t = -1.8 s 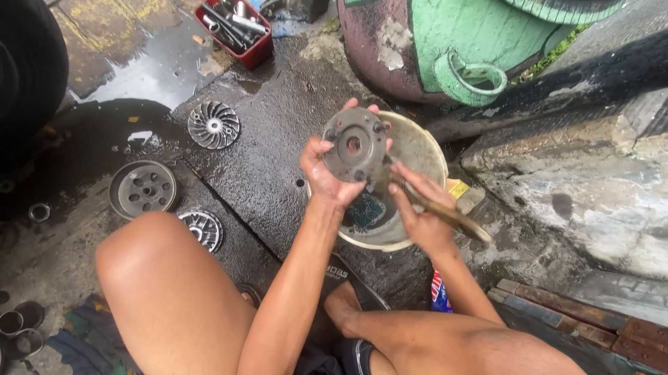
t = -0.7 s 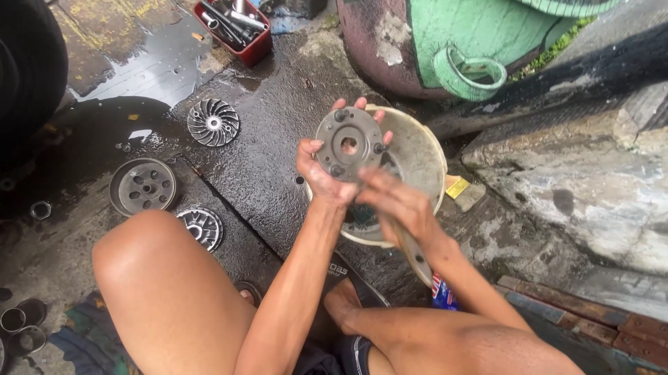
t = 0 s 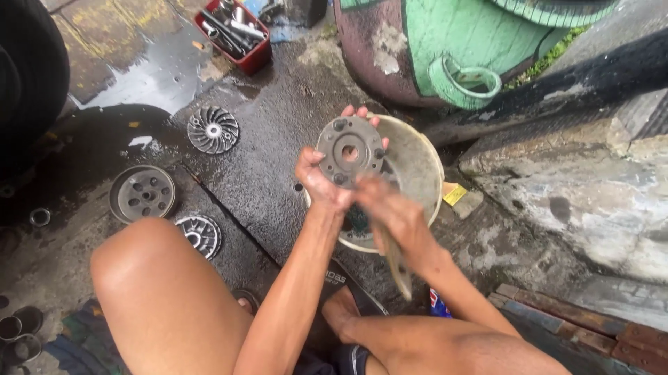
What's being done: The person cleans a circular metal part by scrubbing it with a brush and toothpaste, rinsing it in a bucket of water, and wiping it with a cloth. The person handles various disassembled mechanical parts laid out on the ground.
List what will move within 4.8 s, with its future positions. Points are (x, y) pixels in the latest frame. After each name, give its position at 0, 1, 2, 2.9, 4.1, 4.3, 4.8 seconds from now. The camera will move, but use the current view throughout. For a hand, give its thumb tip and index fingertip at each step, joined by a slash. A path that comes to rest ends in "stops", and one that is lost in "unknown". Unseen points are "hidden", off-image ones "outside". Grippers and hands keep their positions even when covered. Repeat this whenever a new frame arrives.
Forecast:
round metal clutch plate: (350, 152) (342, 153) (364, 167) (353, 171) stops
wooden-handled paintbrush: (388, 246) (416, 190) (404, 193) (385, 192) (377, 182) (388, 203) (410, 192)
left hand: (316, 154)/(346, 106) (317, 147)/(341, 103) (353, 128)/(385, 126) (351, 125)/(376, 128) (341, 141)/(366, 135) stops
right hand: (374, 201)/(352, 190) (378, 180)/(380, 165) (367, 185)/(367, 177) (357, 167)/(350, 159) (363, 178)/(364, 167) (357, 183)/(359, 169) (362, 190)/(365, 175)

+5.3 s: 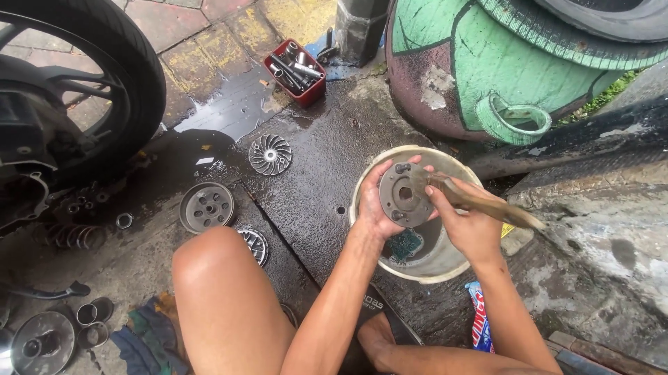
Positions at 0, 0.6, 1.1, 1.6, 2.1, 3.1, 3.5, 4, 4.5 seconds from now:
round metal clutch plate: (406, 194) (410, 193) (419, 198) (409, 196) (424, 175) (431, 172) (435, 174) (420, 165) (392, 167)
wooden-handled paintbrush: (475, 201) (462, 220) (498, 197) (555, 183) (556, 194) (461, 227) (460, 237) (457, 236) hidden
left hand: (389, 162)/(417, 155) (401, 160)/(429, 151) (413, 160)/(444, 163) (397, 152)/(426, 169) (386, 148)/(416, 158) (403, 154)/(427, 166) (408, 158)/(428, 169) (386, 150)/(403, 153) (352, 147)/(387, 146)
right hand: (419, 196)/(426, 193) (418, 219)/(404, 213) (441, 198)/(441, 187) (497, 170)/(503, 154) (505, 166)/(510, 153) (427, 181)/(416, 184) (426, 189)/(415, 195) (431, 217)/(413, 220) (419, 208)/(423, 207)

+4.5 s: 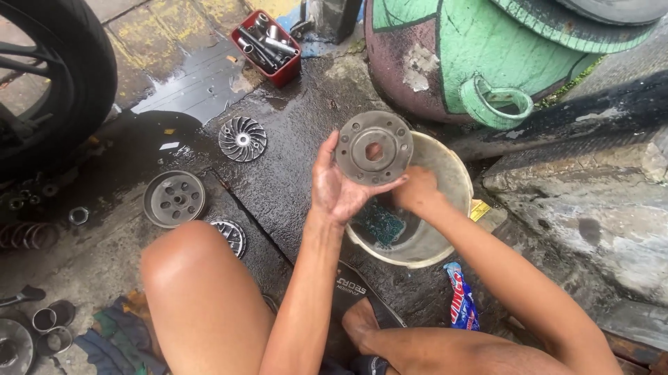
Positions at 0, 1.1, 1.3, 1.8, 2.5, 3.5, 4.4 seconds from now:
round metal clutch plate: (374, 149) (394, 154) (390, 151) (378, 162) (364, 160) (394, 177) (385, 160)
wooden-handled paintbrush: hidden hidden hidden hidden hidden (432, 245) (400, 263)
left hand: (332, 127)/(368, 127) (372, 128)/(381, 132) (364, 131)/(387, 137) (345, 152)/(371, 112) (328, 137)/(352, 112) (377, 142)/(403, 137) (357, 132)/(380, 113)
right hand: (397, 190)/(400, 190) (414, 175)/(415, 165) (401, 217)/(404, 197) (385, 220)/(393, 209) (404, 206)/(405, 204) (392, 179)/(379, 178) (374, 209)/(357, 206)

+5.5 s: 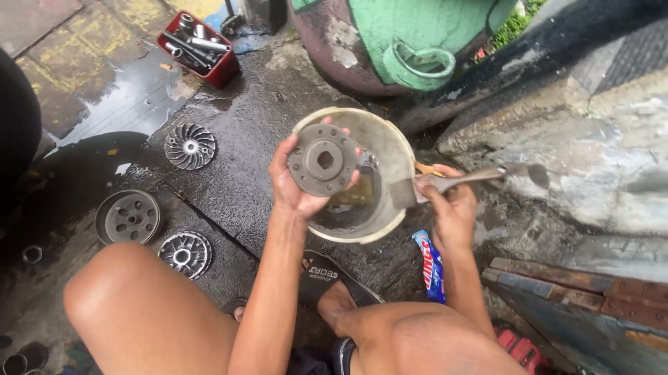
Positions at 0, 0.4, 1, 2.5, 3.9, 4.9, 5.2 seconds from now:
round metal clutch plate: (323, 159) (328, 160) (325, 158) (328, 163) (303, 152) (294, 153) (295, 155)
wooden-handled paintbrush: (444, 184) (371, 191) (371, 191) hidden hidden (397, 142) (385, 126)
blue and red toothpaste tube: (431, 268) (431, 268) (442, 239) (319, 187) (371, 299) stops
left hand: (294, 130)/(326, 113) (305, 131)/(333, 116) (300, 130)/(329, 114) (300, 138)/(329, 121) (261, 137)/(289, 107) (253, 139)/(280, 111) (253, 140)/(283, 112)
right hand: (416, 183)/(432, 165) (426, 191)/(441, 180) (436, 252)/(445, 235) (356, 190)/(359, 172) (333, 198)/(338, 197) (393, 148)/(384, 124) (389, 136)/(368, 134)

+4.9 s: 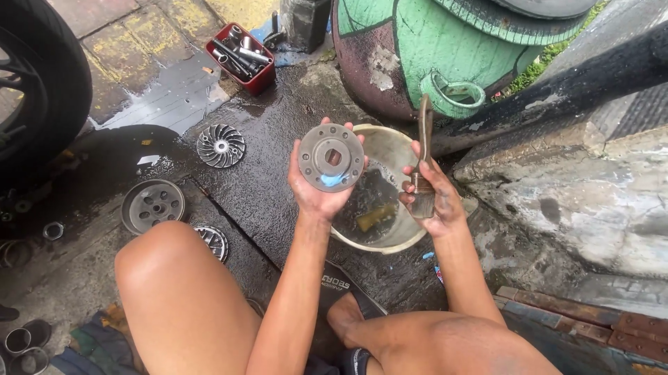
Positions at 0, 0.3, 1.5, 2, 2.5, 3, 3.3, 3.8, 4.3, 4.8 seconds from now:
round metal clutch plate: (331, 157) (332, 160) (348, 169) (346, 168) (349, 166) (352, 163) (362, 170) (350, 163) (353, 173) (364, 179)
wooden-handled paintbrush: (424, 161) (418, 144) (393, 178) (419, 195) (403, 206) (419, 209) (423, 162) (419, 198) (424, 173) (406, 181)
left hand: (297, 140)/(324, 118) (297, 140)/(326, 120) (326, 144)/(353, 131) (321, 140)/(348, 127) (322, 139)/(353, 127) (330, 138)/(358, 126) (344, 140)/(370, 135) (326, 135)/(353, 123) (336, 141)/(367, 136) (344, 149)/(368, 145)
right hand: (422, 165)/(414, 143) (423, 153)/(402, 150) (348, 180)/(348, 171) (375, 185)/(371, 179) (361, 200)/(353, 192) (378, 200)/(369, 197) (377, 147)/(381, 136) (382, 189)/(375, 187) (389, 172)/(388, 163) (377, 167)/(369, 162)

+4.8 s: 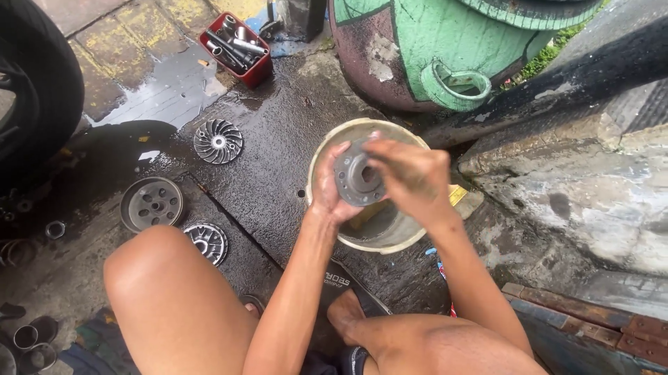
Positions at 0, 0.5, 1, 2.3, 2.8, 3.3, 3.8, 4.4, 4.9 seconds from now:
round metal clutch plate: (363, 173) (365, 172) (366, 181) (352, 164) (355, 167) (360, 163) (363, 175) (359, 169) (350, 161)
wooden-handled paintbrush: (405, 175) (411, 202) (399, 178) (410, 212) (382, 213) (380, 193) (403, 194) (439, 160) (402, 231)
left hand: (341, 142)/(367, 137) (346, 141)/(377, 139) (356, 142)/(375, 154) (331, 135)/(357, 122) (336, 141)/(360, 128) (338, 136)/(365, 139) (345, 139)/(372, 140) (337, 136)/(369, 129) (326, 137)/(355, 121)
right hand: (374, 162)/(365, 157) (373, 175)/(360, 171) (388, 170)/(375, 159) (376, 201)/(366, 193) (363, 202)/(352, 194) (346, 175)/(342, 167) (371, 174)/(361, 170) (393, 156)/(393, 143) (373, 199)/(356, 195)

